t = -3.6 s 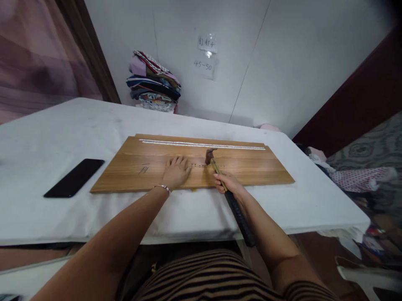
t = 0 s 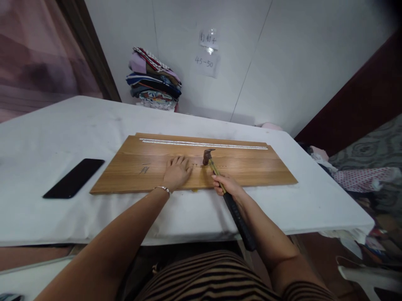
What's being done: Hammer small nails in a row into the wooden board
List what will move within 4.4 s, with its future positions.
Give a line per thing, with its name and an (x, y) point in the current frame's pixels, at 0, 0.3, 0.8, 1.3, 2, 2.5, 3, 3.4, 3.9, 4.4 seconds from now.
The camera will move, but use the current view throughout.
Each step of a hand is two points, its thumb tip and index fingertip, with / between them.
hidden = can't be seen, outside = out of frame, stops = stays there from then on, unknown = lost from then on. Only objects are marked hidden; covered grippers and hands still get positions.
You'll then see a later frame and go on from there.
claw hammer with yellow and black handle: (225, 193) (228, 194) (229, 194) (229, 193) (203, 169) (152, 193) (171, 193) (173, 193) (180, 192) (180, 193)
left hand: (190, 167)/(189, 161) (191, 167)/(190, 161) (190, 167)/(190, 161) (187, 166)/(189, 164) (200, 141)/(204, 151) (178, 155)/(177, 164) (196, 161)/(195, 172) (197, 162)/(197, 173) (201, 162)/(200, 173) (202, 161)/(201, 171)
right hand: (207, 176)/(211, 176) (210, 176)/(213, 176) (211, 176)/(214, 176) (211, 175)/(216, 177) (199, 148)/(200, 150) (216, 169)/(212, 168) (242, 157)/(244, 155) (241, 158)/(243, 157) stops

